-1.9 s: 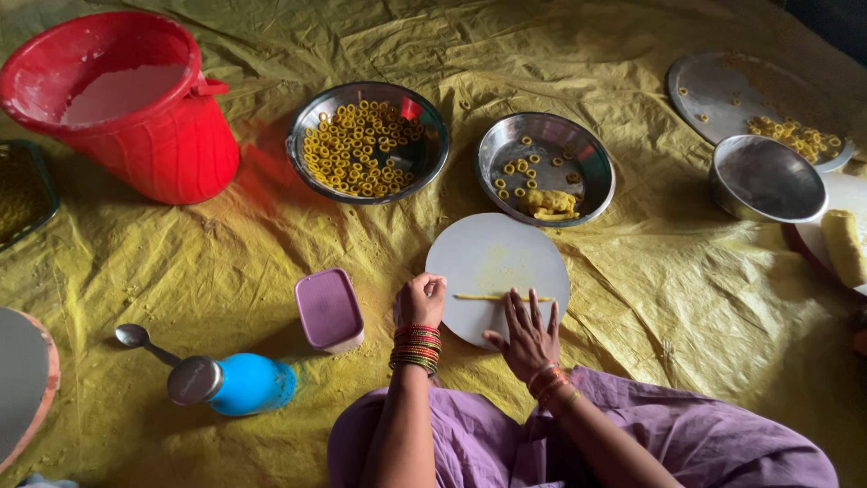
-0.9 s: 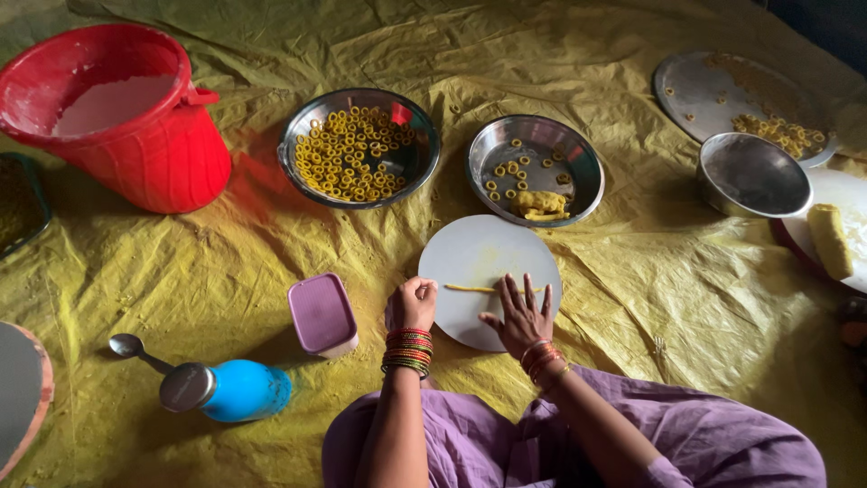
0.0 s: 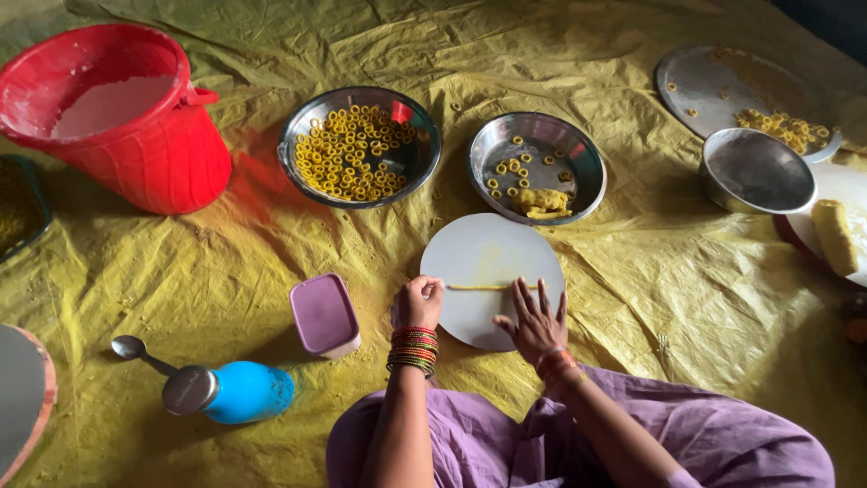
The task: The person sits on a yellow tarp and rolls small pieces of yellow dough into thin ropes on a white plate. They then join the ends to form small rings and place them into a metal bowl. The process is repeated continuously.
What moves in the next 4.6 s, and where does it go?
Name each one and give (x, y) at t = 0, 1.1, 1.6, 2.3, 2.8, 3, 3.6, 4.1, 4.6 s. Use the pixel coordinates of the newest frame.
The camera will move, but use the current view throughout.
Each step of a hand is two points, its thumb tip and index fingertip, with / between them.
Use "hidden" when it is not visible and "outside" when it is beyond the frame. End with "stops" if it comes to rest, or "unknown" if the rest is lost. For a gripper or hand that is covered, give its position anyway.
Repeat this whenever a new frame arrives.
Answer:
right hand: (494, 319)/(517, 279) (498, 330)/(517, 289) (471, 299)/(468, 286) (455, 299)/(451, 274) (478, 304)/(495, 272) (472, 317)/(493, 279) (472, 327)/(491, 291) (480, 308)/(504, 273) (487, 299)/(512, 266)

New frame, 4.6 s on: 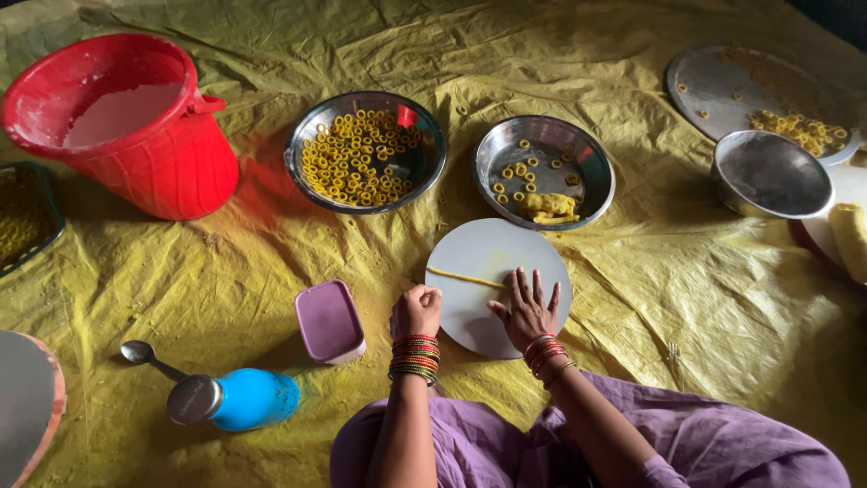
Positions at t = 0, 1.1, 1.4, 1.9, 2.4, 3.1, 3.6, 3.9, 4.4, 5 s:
thin yellow dough rope: (489, 283) (493, 295) (492, 295) (497, 293) (500, 296) (503, 311) (496, 307) (491, 310) (507, 330) (503, 316)
left hand: (440, 292)/(436, 295) (439, 292)/(436, 294) (439, 293)/(436, 296) (439, 292)/(436, 294) (440, 294)/(436, 296) (439, 293)/(435, 295) (431, 298)/(431, 283) (433, 293)/(432, 299) (505, 331)/(499, 325) (490, 303)/(495, 298)
right hand: (490, 303)/(515, 270) (490, 330)/(523, 293) (494, 319)/(527, 286) (503, 315)/(534, 287) (507, 322)/(537, 292) (516, 353)/(541, 314) (518, 332)/(535, 307) (521, 336)/(528, 316) (493, 346)/(499, 318) (507, 331)/(504, 319)

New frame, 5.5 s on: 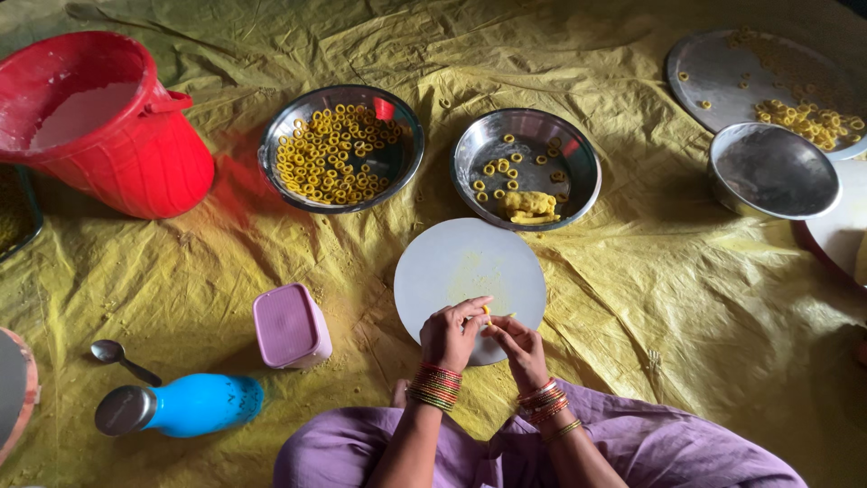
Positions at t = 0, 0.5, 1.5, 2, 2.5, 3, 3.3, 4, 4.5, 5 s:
left hand: (484, 315)/(488, 296) (480, 315)/(493, 295) (467, 310)/(464, 291) (475, 315)/(478, 304) (474, 315)/(476, 303) (486, 318)/(486, 303) (485, 319)/(486, 302) (488, 317)/(480, 290) (488, 319)/(482, 293) (485, 322)/(483, 300)
right hand: (496, 331)/(487, 322) (495, 330)/(486, 324) (482, 335)/(492, 309) (481, 333)/(487, 312) (486, 332)/(491, 323) (494, 327)/(496, 318) (494, 327)/(495, 317) (509, 324)/(510, 302) (508, 317)/(487, 311) (501, 320)/(488, 324)

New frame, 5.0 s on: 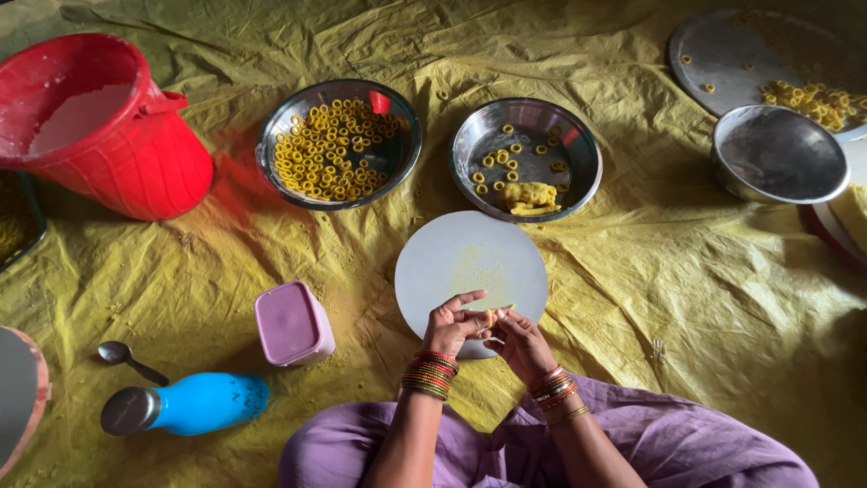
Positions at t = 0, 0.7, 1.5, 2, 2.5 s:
left hand: (488, 316)/(485, 295) (480, 308)/(482, 306) (485, 309)/(475, 292) (487, 311)/(464, 280) (476, 306)/(468, 284)

